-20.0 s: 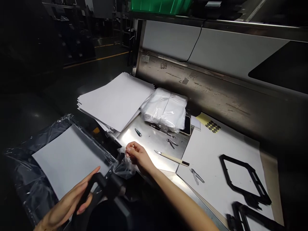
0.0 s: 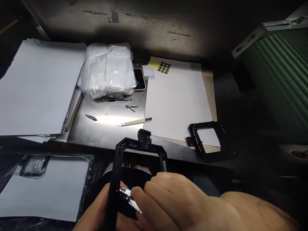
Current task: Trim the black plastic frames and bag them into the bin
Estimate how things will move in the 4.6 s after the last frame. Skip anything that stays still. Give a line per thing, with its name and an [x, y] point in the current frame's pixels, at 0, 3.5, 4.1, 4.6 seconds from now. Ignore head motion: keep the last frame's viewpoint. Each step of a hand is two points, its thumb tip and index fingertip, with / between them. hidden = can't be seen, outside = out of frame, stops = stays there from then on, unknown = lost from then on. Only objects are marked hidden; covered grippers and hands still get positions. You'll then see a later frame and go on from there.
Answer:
silver nail clipper: hidden [138, 203] [138, 197] [176, 118]

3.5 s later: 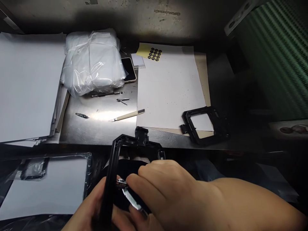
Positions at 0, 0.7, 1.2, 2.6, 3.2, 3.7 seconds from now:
black plastic frame: hidden hidden [130, 174] outside outside outside
clear plastic bag: hidden hidden hidden [61, 78] [32, 191] [60, 189]
silver nail clipper: [129, 195] [128, 190] [167, 108] [161, 117] stops
right hand: [126, 202]/[144, 206] [124, 200]/[136, 203] [170, 112]/[167, 107] [61, 109]/[65, 110] [15, 219]/[63, 185] outside/[62, 212]

